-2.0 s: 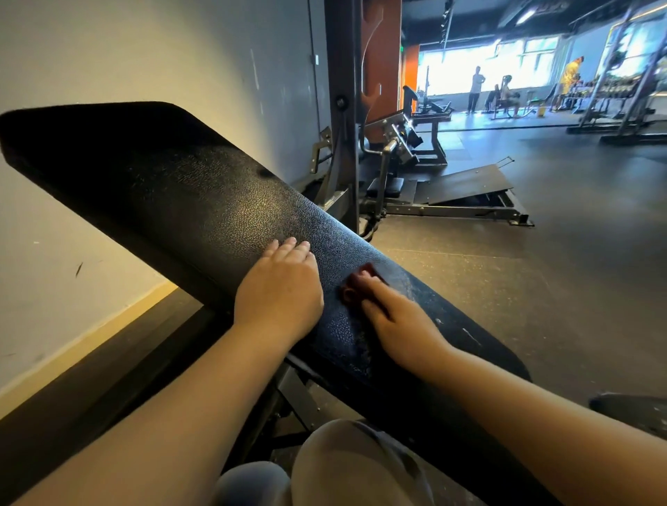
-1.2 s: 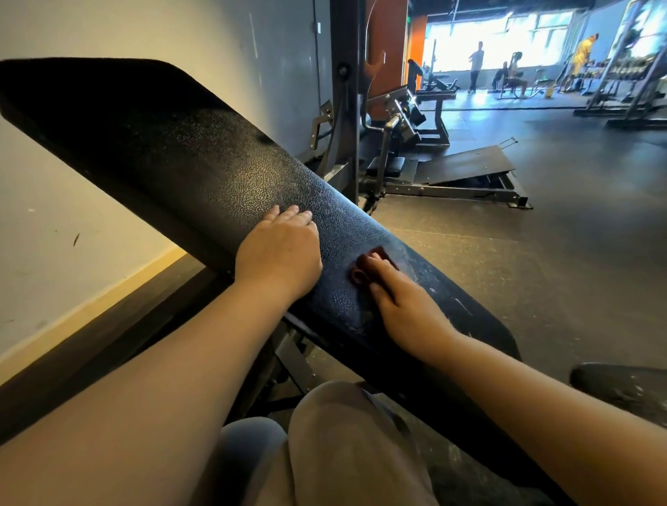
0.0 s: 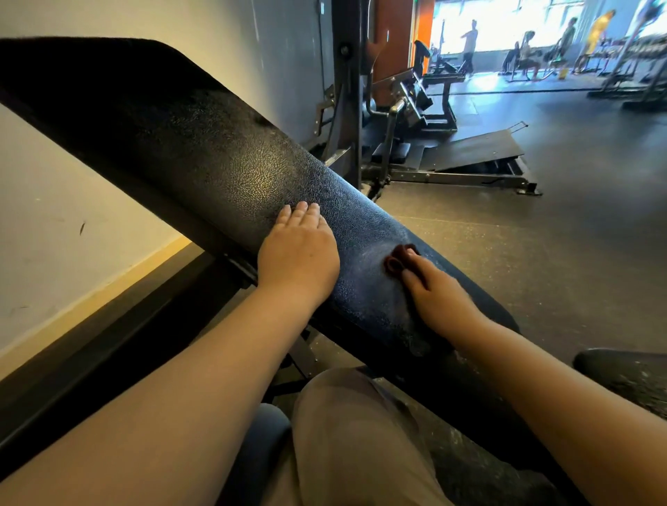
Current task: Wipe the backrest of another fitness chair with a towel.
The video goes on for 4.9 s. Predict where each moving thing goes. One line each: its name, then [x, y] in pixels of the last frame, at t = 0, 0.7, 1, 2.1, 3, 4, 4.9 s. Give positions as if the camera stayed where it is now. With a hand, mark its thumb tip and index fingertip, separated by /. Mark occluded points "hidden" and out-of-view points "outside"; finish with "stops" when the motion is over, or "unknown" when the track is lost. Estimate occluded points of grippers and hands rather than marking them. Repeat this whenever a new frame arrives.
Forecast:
dark reddish-brown towel: [401, 261] [390, 283] [381, 278] [436, 298] [442, 311] [435, 317] [461, 331]
left hand: [316, 233]/[317, 199] [350, 262]/[352, 227] [351, 271]/[352, 242] [341, 264]/[340, 247] [353, 264]/[350, 238] [383, 279]/[381, 247] [400, 302]/[395, 277]
right hand: [403, 270]/[398, 244] [400, 314]/[384, 279] [380, 308]/[370, 271] [446, 319]/[441, 287] [450, 328]/[441, 308] [448, 344]/[438, 308] [475, 357]/[466, 325]

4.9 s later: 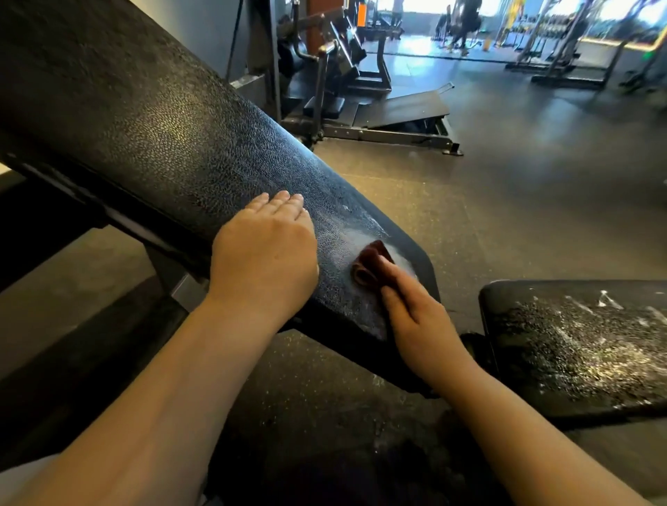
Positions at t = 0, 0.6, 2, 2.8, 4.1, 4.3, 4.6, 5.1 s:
dark reddish-brown towel: [371, 265] [428, 287] [375, 261] [381, 264] [290, 225] [325, 256] [327, 243] [321, 235]
left hand: [298, 231]/[295, 204] [314, 253]/[312, 223] [355, 302]/[356, 283] [397, 269]/[358, 254] [355, 247]/[313, 201] [368, 285]/[358, 256] [372, 283]/[357, 241] [347, 274]/[353, 267]
right hand: [384, 291]/[377, 258] [429, 302]/[423, 284] [366, 285]/[366, 250] [378, 301]/[366, 265] [393, 290]/[393, 261] stops

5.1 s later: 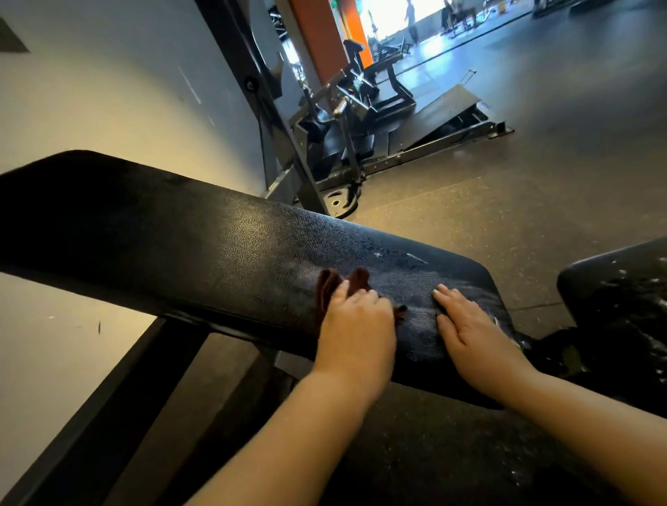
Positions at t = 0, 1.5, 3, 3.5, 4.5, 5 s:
dark reddish-brown towel: [352, 292] [381, 291] [340, 267] [376, 275] [429, 294] [449, 300]
left hand: [382, 318]/[388, 308] [374, 293]/[378, 261] [338, 282]/[323, 241] [379, 295]/[362, 250] [443, 321]/[422, 272] [460, 338]/[442, 293]
right hand: [438, 315]/[433, 286] [438, 315]/[432, 282] [442, 313]/[433, 283] [467, 323]/[459, 293] [467, 333]/[457, 298] [465, 328]/[454, 299]

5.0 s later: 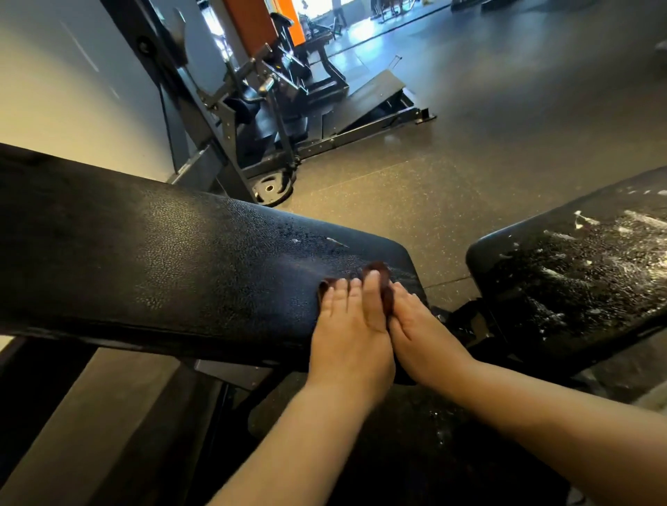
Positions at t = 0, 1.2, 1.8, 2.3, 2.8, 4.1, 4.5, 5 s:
dark reddish-brown towel: [363, 284] [356, 304] [354, 301] [387, 289] [378, 278] [352, 266] [356, 269] [337, 266]
left hand: [373, 321]/[356, 277] [320, 310]/[307, 287] [318, 312]/[302, 288] [368, 327]/[354, 309] [367, 330]/[361, 316] [336, 360]/[338, 319] [341, 332]/[346, 310] [310, 288]/[307, 260]
right hand: [382, 310]/[373, 281] [362, 293]/[352, 263] [366, 320]/[355, 283] [396, 290]/[395, 268] [383, 281]/[387, 258] [356, 274]/[358, 248] [360, 275]/[361, 248] [336, 276]/[337, 246]

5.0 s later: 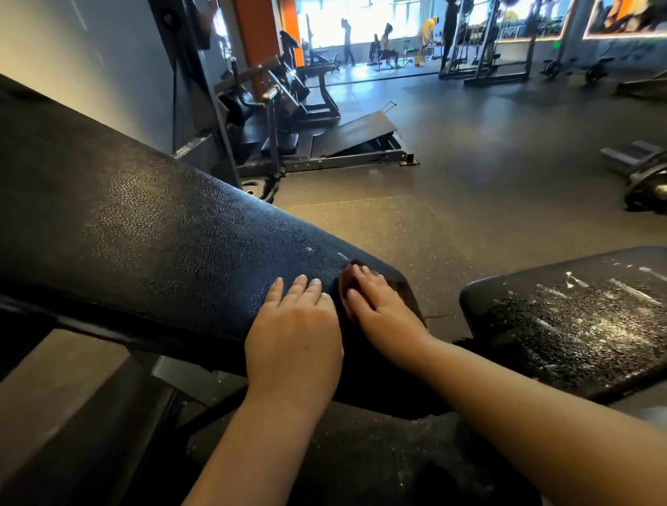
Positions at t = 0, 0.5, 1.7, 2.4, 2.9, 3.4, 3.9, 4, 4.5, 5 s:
dark reddish-brown towel: [351, 284] [344, 281] [330, 257] [335, 320] [349, 310] [367, 287] [351, 280] [317, 293] [332, 313] [348, 323]
left hand: [335, 302]/[330, 272] [332, 325]/[325, 314] [285, 301]/[282, 294] stops
right hand: [350, 294]/[352, 263] [336, 304]/[331, 268] [334, 263]/[329, 249] [350, 343]/[329, 305] [371, 331]/[351, 300] [370, 302]/[361, 274] [356, 296]/[343, 276] [329, 321]/[310, 294] [342, 345]/[322, 315] [360, 358]/[339, 325]

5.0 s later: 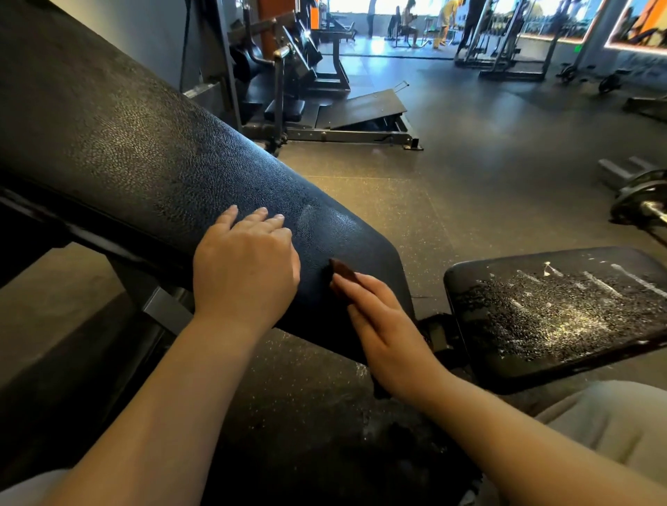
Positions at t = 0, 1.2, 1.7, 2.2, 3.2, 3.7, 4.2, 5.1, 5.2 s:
dark reddish-brown towel: [342, 275] [389, 273] [358, 253] [338, 248] [349, 248] [355, 250] [367, 247] [362, 248] [357, 245]
left hand: [284, 245]/[278, 241] [285, 247]/[279, 244] [286, 247]/[280, 242] [287, 247]/[281, 245] [288, 253]/[275, 245] [294, 246]/[280, 244] [290, 252]/[287, 245] [292, 252]/[286, 251] [292, 253]/[287, 252]
right hand: [349, 308]/[333, 277] [391, 287]/[377, 269] [359, 263]/[350, 246] [340, 267]/[330, 244] [352, 281]/[347, 244] [359, 278]/[349, 248] [365, 266]/[358, 240] [363, 273]/[355, 245] [356, 262]/[349, 238]

